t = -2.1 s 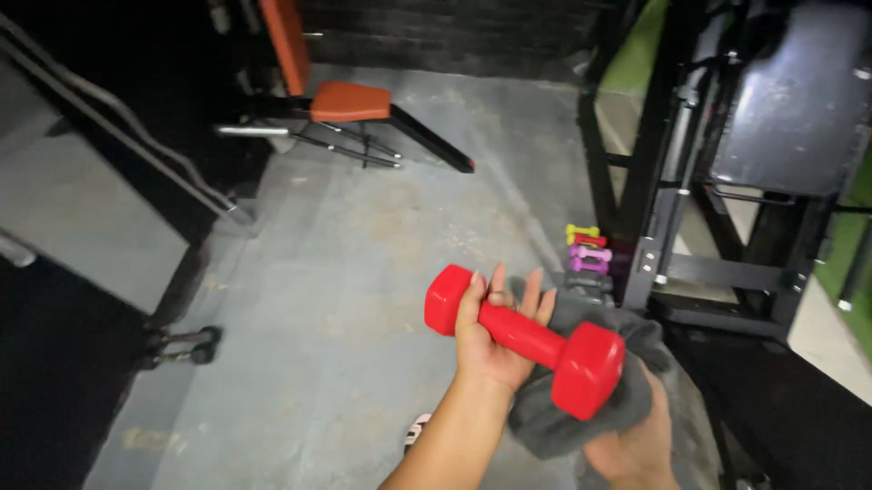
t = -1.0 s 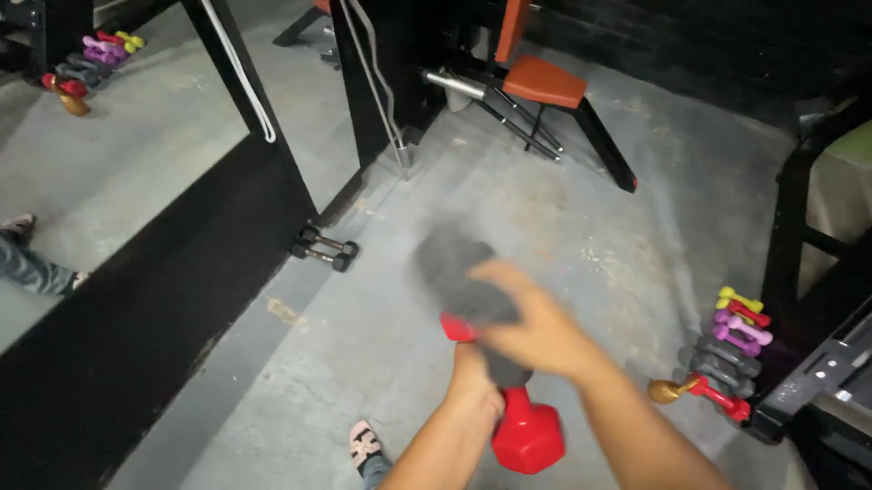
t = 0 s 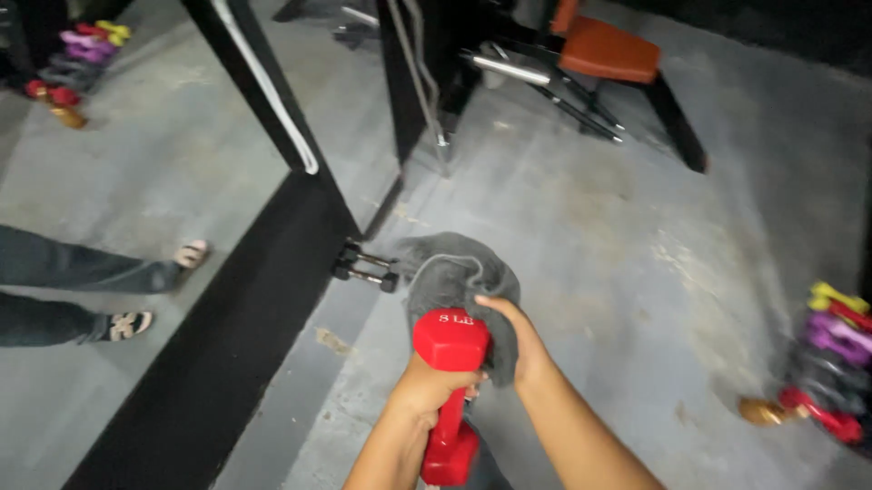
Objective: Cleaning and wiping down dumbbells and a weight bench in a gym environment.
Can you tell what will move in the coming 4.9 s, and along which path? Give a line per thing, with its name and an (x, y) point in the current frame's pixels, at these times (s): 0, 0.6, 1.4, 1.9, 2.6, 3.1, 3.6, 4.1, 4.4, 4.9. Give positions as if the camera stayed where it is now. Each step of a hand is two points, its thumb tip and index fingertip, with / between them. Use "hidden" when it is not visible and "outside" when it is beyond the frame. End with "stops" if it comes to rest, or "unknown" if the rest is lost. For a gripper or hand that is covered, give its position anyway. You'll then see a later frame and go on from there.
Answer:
red dumbbell: (451, 395) (379, 334) (333, 317) (330, 318) (320, 297) (320, 297) hidden hidden hidden hidden
dark gray cloth: (461, 289) (447, 278) (413, 297) (403, 305) (449, 272) (557, 336) outside outside outside outside
left hand: (482, 377)/(477, 352) (377, 289)/(376, 291) (331, 283)/(332, 283) (332, 283)/(333, 284) (380, 304)/(377, 290) (503, 319)/(508, 311) (777, 456)/(787, 437) outside outside outside
right hand: (481, 305)/(464, 304) (448, 278)/(447, 279) (410, 295)/(420, 295) (401, 302)/(410, 300) (456, 274)/(455, 273) (604, 345)/(577, 324) outside outside outside outside

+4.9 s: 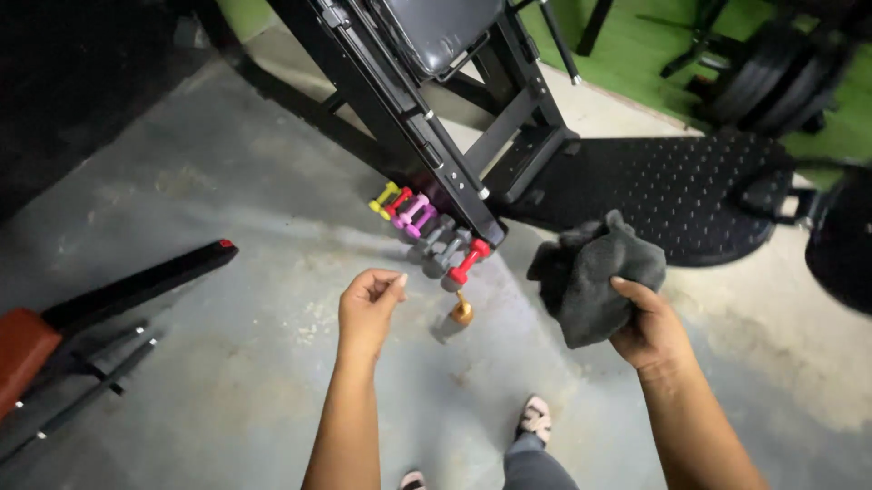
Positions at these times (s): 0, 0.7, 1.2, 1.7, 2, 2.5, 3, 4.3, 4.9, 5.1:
red dumbbell: (467, 264) (467, 264) (467, 264) (462, 279) (466, 282) (473, 312) hidden (435, 236) (421, 215) (422, 223)
dark gray cloth: (597, 279) (539, 196) (519, 233) (519, 248) (519, 256) (532, 241) (445, 147) (418, 103) (442, 121) (424, 97)
left hand: (403, 282)/(401, 282) (438, 249)/(434, 249) (459, 265)/(455, 258) (464, 274)/(458, 259) (468, 276)/(462, 264) (479, 283)/(475, 278) unknown
right hand: (619, 281)/(608, 266) (551, 192)/(539, 191) (528, 233)/(528, 232) (521, 254)/(526, 246) (522, 260)/(526, 254) (539, 247)/(543, 239) (453, 189)/(457, 135) (411, 90)/(404, 74) (452, 133)/(444, 117) (400, 119)/(439, 59)

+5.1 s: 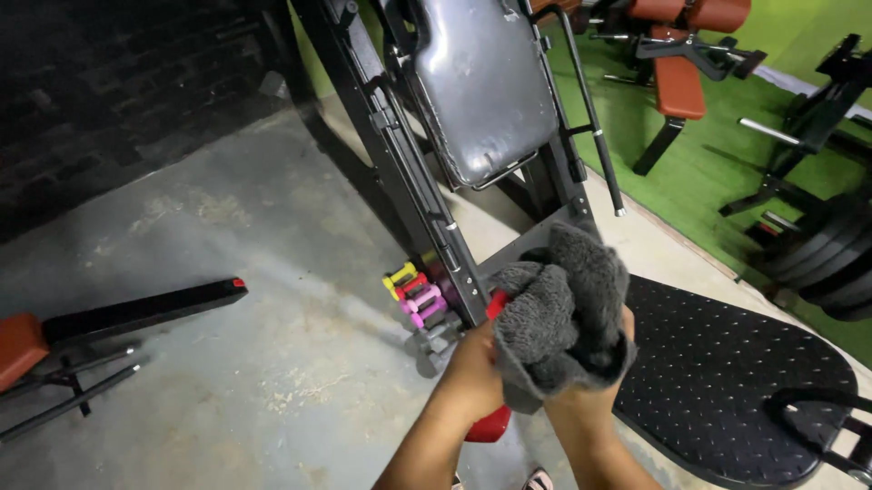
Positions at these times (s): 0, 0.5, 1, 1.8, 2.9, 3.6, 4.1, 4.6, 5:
red dumbbell: (489, 381) (476, 422) (479, 362) (411, 309) (399, 356) (374, 382) (295, 473) (325, 480) outside
dark gray cloth: (561, 320) (465, 330) (483, 277) (503, 302) (481, 293) (464, 353) (384, 416) (366, 423) outside
left hand: (543, 365)/(537, 322) (528, 361)/(527, 320) (491, 374)/(493, 347) (384, 287)/(418, 300) (385, 329)/(408, 332) (329, 376)/(352, 381) (305, 427)/(314, 417) (294, 455)/(306, 446) (336, 472)/(320, 472)
right hand: (529, 334)/(587, 286) (497, 370)/(458, 316) (498, 259)/(480, 249) (497, 349)/(524, 276) (489, 309)/(483, 265) (468, 324)/(439, 335) (396, 414)/(365, 363) (333, 412)/(319, 400) outside/(235, 474)

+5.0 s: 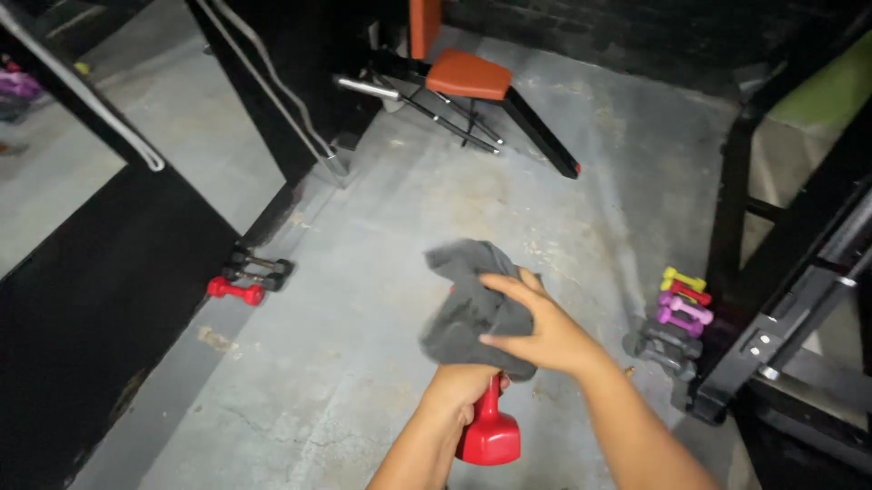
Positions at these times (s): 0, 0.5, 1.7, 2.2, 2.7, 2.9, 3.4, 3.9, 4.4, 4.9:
red dumbbell: (486, 402) (460, 398) (371, 320) (299, 270) (267, 258) (242, 245) (203, 252) (207, 275) (207, 281) (206, 265)
dark gray cloth: (474, 310) (458, 300) (422, 287) (394, 272) (304, 226) (284, 226) (282, 270) (285, 253) (292, 243) (298, 232)
left hand: (507, 354)/(502, 342) (495, 362)/(486, 343) (398, 306)/(394, 293) (305, 251)/(308, 260) (270, 246)/(273, 253) (250, 237)/(249, 244) (217, 254)/(215, 256) (215, 274)/(213, 276) (212, 276)/(208, 276) (220, 284)/(222, 284)
right hand: (495, 338)/(490, 282) (468, 296)/(475, 265) (423, 272)/(407, 279) (410, 254)/(386, 253) (300, 196)/(296, 206) (276, 196)/(261, 206) (295, 261)/(286, 262) (289, 250)/(292, 252) (292, 253)/(291, 244) (299, 235)/(305, 230)

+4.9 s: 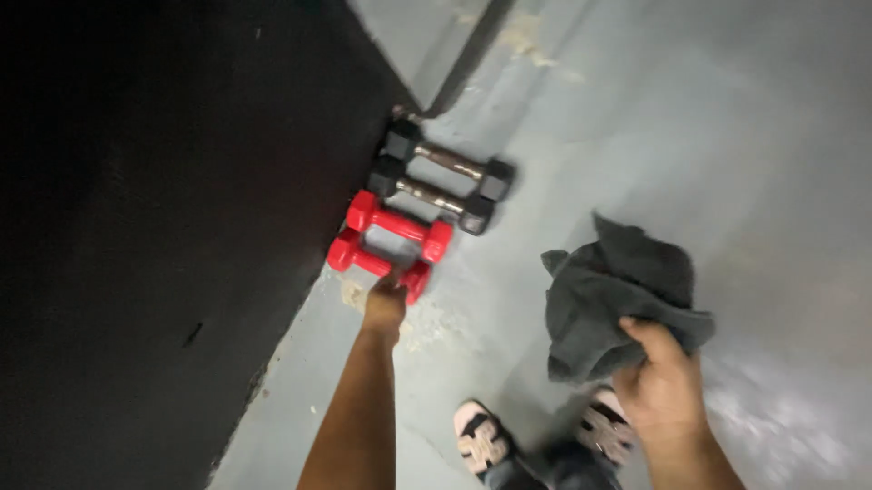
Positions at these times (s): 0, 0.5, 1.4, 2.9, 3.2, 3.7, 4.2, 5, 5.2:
red dumbbell: (379, 265) (328, 337) hidden hidden hidden hidden hidden hidden hidden
dark gray cloth: (620, 302) outside hidden hidden hidden outside outside outside hidden
left hand: (407, 291)/(408, 287) (525, 412)/(549, 361) unknown
right hand: (632, 326)/(636, 291) outside unknown

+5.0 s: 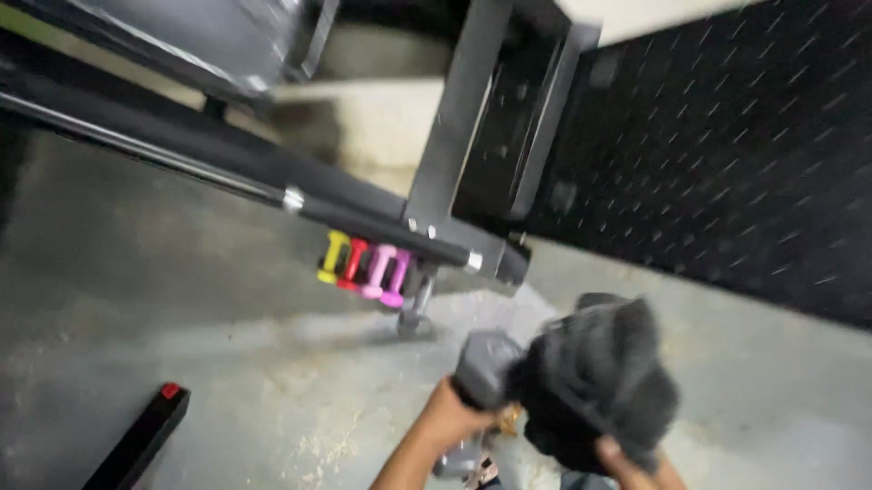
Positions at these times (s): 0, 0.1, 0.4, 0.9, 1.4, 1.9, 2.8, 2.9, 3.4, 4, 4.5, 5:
gray dumbbell: (473, 402) (473, 431) outside hidden hidden hidden hidden hidden hidden hidden hidden hidden
dark gray cloth: (597, 384) (551, 403) outside hidden hidden hidden hidden hidden hidden (493, 489) hidden hidden
left hand: (503, 415)/(494, 388) (517, 443)/(504, 407) outside/(524, 454) outside outside outside outside outside outside unknown
right hand: (623, 453)/(618, 416) (613, 467)/(596, 402) outside unknown

